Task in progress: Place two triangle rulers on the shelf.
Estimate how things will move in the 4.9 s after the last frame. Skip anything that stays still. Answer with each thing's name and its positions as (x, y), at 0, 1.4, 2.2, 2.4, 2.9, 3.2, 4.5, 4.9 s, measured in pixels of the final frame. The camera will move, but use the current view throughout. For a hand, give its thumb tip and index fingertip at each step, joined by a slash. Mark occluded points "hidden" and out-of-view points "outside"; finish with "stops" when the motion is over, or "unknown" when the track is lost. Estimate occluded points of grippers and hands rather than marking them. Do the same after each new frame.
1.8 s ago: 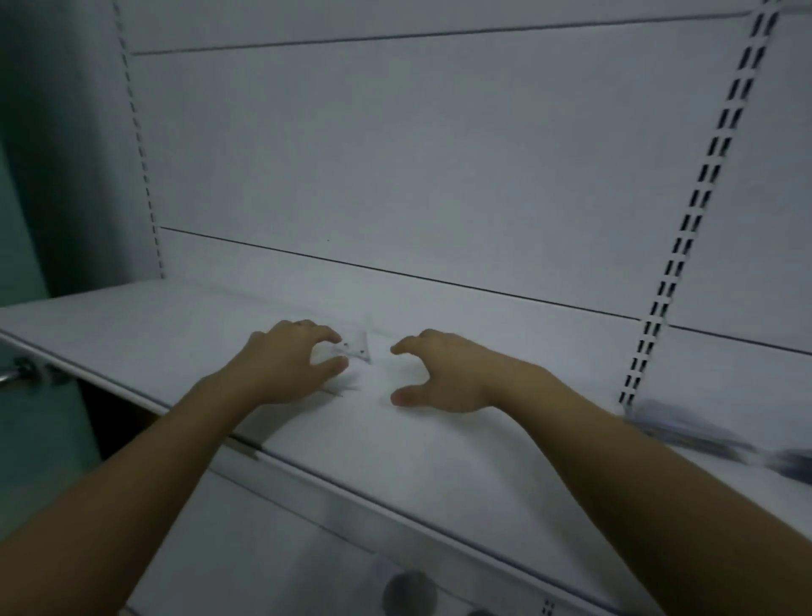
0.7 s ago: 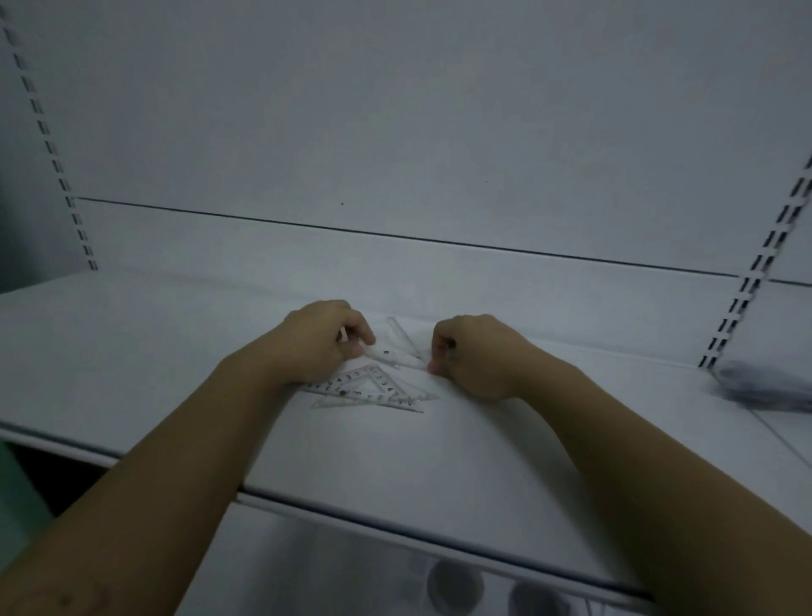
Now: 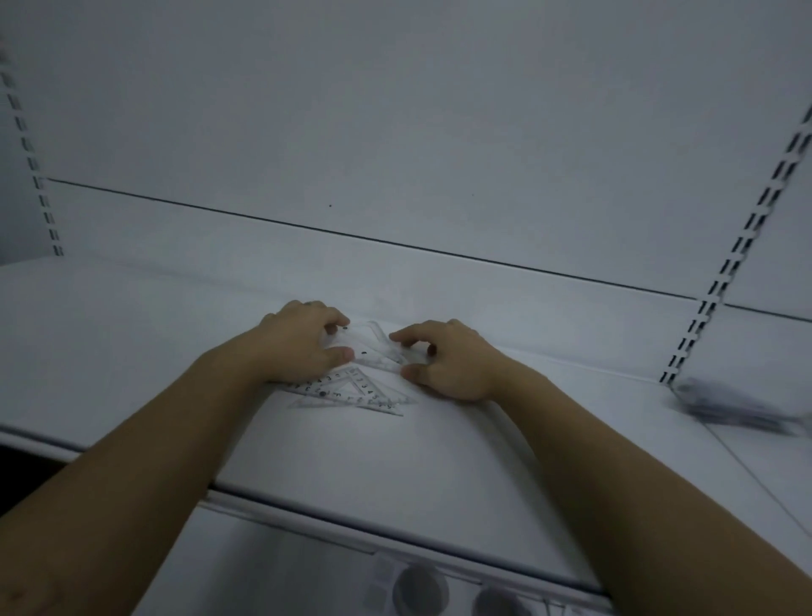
clear triangle ruler with black markings: (345, 390) (345, 390) (339, 452) (331, 447) stops
clear triangle ruler: (378, 349) (398, 342) (385, 349) (415, 330) (688, 372) (791, 394) hidden hidden
clear triangle ruler: (336, 399) (370, 389) (334, 476) (349, 398) (596, 344) (743, 329) hidden hidden
left hand: (357, 349)/(349, 317) (369, 361)/(359, 350) (312, 492)/(311, 467) (343, 383)/(371, 354) (582, 337)/(586, 320) (723, 345)/(725, 338) (747, 360)/(697, 303) (519, 379)/(487, 325)
right hand: (399, 364)/(389, 332) (431, 330)/(417, 315) (405, 334)/(390, 320) (438, 308)/(436, 317) (730, 380)/(705, 367) outside (761, 359)/(750, 292) (559, 348)/(540, 278)

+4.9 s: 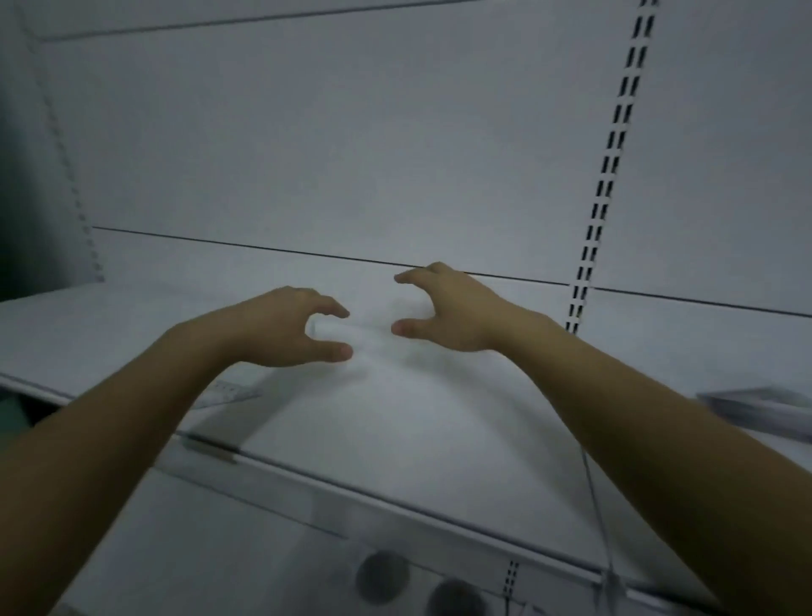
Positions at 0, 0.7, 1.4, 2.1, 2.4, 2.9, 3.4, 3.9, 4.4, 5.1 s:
clear triangle ruler with black markings: (222, 394) (162, 393) (176, 362) (314, 321) (451, 304) (610, 315) (641, 383) hidden hidden hidden
clear triangle ruler: (271, 338) (257, 339) (228, 398) (372, 344) (530, 338) (609, 365) hidden hidden hidden hidden
small clear triangle ruler: (297, 340) (297, 340) (297, 340) (297, 340) (297, 340) (297, 340) (297, 340) (297, 340) (274, 358) (235, 387)
left hand: (355, 348)/(353, 311) (140, 430)/(181, 380) (145, 359)/(180, 348) (286, 317)/(300, 324) (424, 302)/(444, 302) (588, 307)/(597, 303) (643, 393)/(629, 368) (599, 368)/(582, 326) (341, 360)/(330, 324) (170, 449)/(200, 390)
right hand: (390, 324)/(395, 272) (265, 348)/(265, 345) (182, 461)/(230, 402) (364, 331)/(359, 335) (557, 334)/(533, 324) (638, 361)/(621, 356) (697, 357)/(673, 338) (634, 384)/(630, 322) (377, 366)/(374, 322) (233, 366)/(211, 360)

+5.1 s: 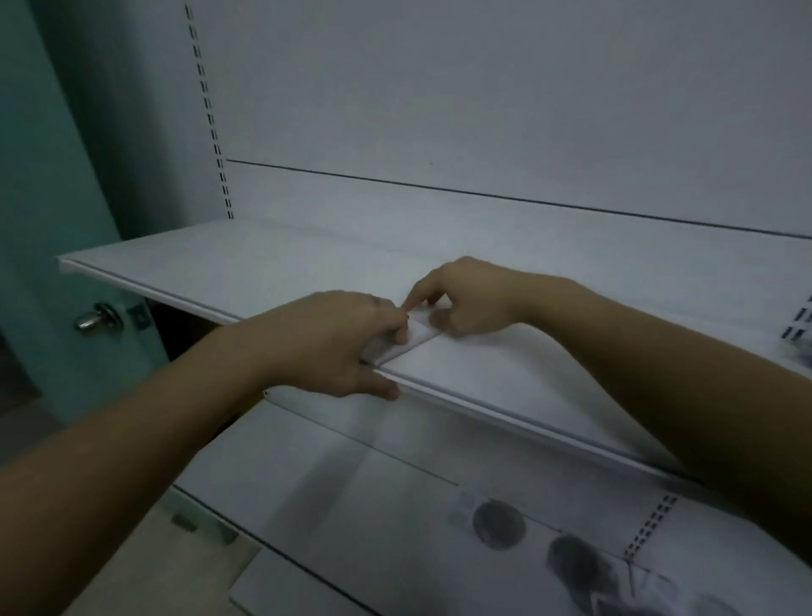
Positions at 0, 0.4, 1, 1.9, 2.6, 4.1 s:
small clear triangle ruler: (412, 335) (403, 292) (775, 241) outside outside outside
left hand: (403, 396)/(410, 337) (371, 257)/(372, 267) (755, 258)/(747, 223) outside outside outside
right hand: (431, 313)/(400, 305) (445, 278)/(410, 275) outside outside outside outside

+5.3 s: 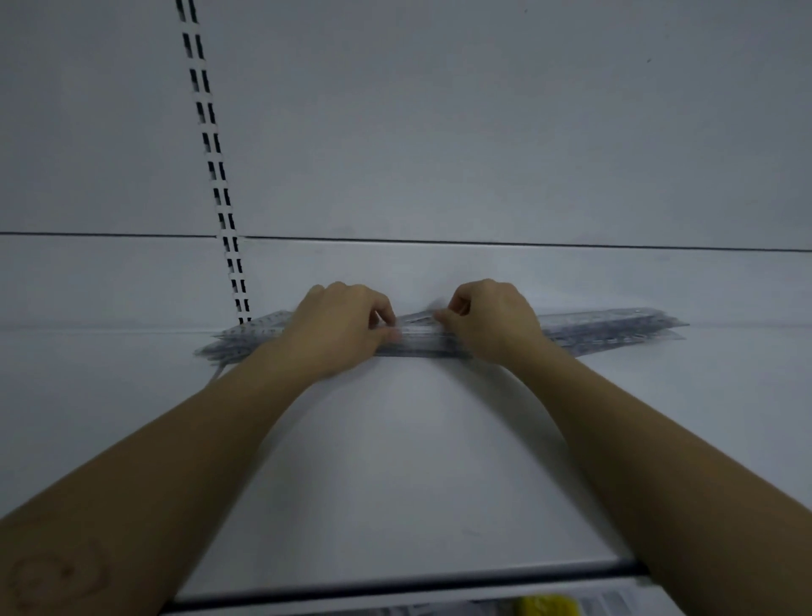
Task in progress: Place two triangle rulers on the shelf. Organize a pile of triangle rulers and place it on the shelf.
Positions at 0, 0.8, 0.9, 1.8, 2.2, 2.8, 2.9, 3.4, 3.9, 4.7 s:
stack of isosceles triangle rulers: (241, 342) (241, 342) (241, 342) (213, 336) (208, 341) (192, 312) (185, 315) (197, 318) (198, 318) (174, 299)
left hand: (402, 328)/(393, 319) (230, 357)/(218, 298) (244, 364)/(227, 299) (248, 361)/(243, 340) (242, 367)/(244, 338) (228, 343)/(227, 316) (234, 349)/(234, 316) (232, 343)/(235, 307) (231, 349)/(244, 312) (228, 315)/(232, 313)
right hand: (435, 308)/(454, 319) (299, 336)/(311, 279) (277, 361)/(299, 291) (278, 361)/(293, 347) (261, 374)/(279, 361) (240, 326)/(251, 317) (238, 328)/(246, 315) (239, 355)/(243, 306) (240, 363)/(245, 306) (231, 320)/(226, 308)

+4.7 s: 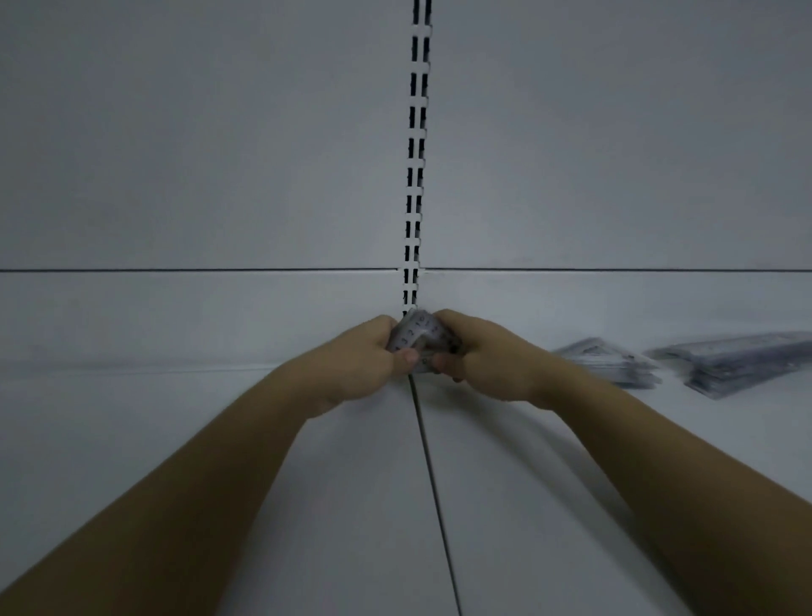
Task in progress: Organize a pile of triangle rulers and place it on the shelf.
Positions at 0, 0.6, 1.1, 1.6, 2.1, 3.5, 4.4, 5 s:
stack of isosceles triangle rulers: (421, 339) (441, 351) (446, 346) (440, 363) (447, 369) (467, 368) (483, 372) (483, 372)
stack of narrow triangle rulers: (606, 363) (606, 363) (606, 363) (606, 363) (606, 363) (606, 363) (708, 365) (721, 373)
left hand: (415, 349)/(410, 346) (428, 380)/(415, 358) (437, 391)/(419, 355) (432, 397)/(415, 370) (437, 397)/(412, 352) (474, 382)/(448, 321) (588, 399)/(554, 373) (596, 402)/(573, 388)
right hand: (428, 356)/(419, 343) (453, 368)/(438, 364) (466, 380)/(462, 369) (465, 388)/(458, 357) (462, 392)/(459, 340) (502, 368)/(488, 301) (631, 389)/(605, 348) (623, 391)/(611, 351)

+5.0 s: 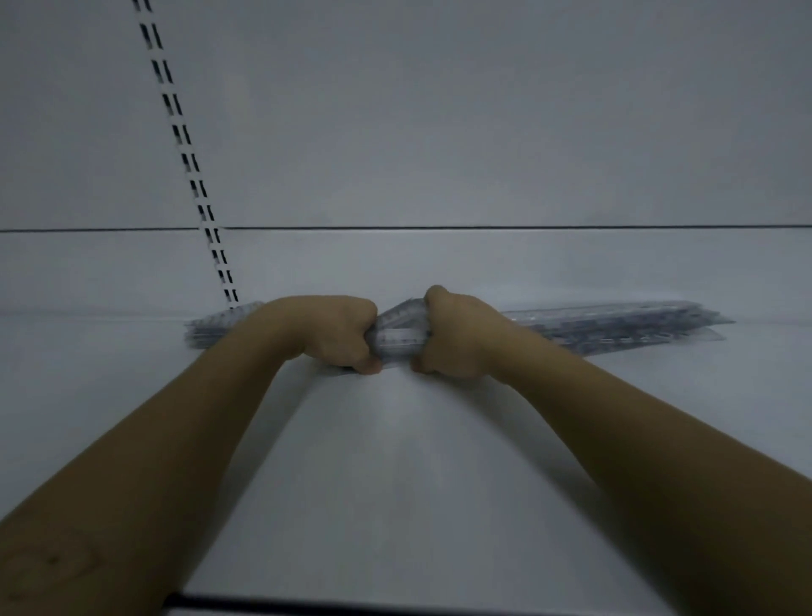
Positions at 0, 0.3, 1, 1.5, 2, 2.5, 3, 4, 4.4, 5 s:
stack of narrow triangle rulers: (400, 333) (397, 329) (364, 313) (346, 318) (309, 325) (303, 321) (316, 321) (298, 303) (315, 318) (314, 317)
long clear numbered triangle ruler: hidden hidden hidden hidden (402, 297) (444, 275) (448, 254) (418, 302) hidden hidden
left hand: (379, 364)/(369, 350) (380, 359)/(377, 330) (405, 355)/(392, 321) (410, 337)/(399, 313) (403, 342)/(400, 321) (403, 342)/(400, 326) (399, 337)/(394, 326) (398, 305)/(392, 317) (401, 328)/(396, 321) (405, 340)/(388, 325)
right hand: (413, 355)/(425, 315) (381, 361)/(414, 320) (408, 344)/(409, 281) (409, 334)/(408, 299) (414, 296)/(409, 292) (494, 210)/(487, 220) (493, 203)/(478, 197) (428, 299)/(450, 301) (414, 324)/(450, 331) (404, 351)/(405, 324)

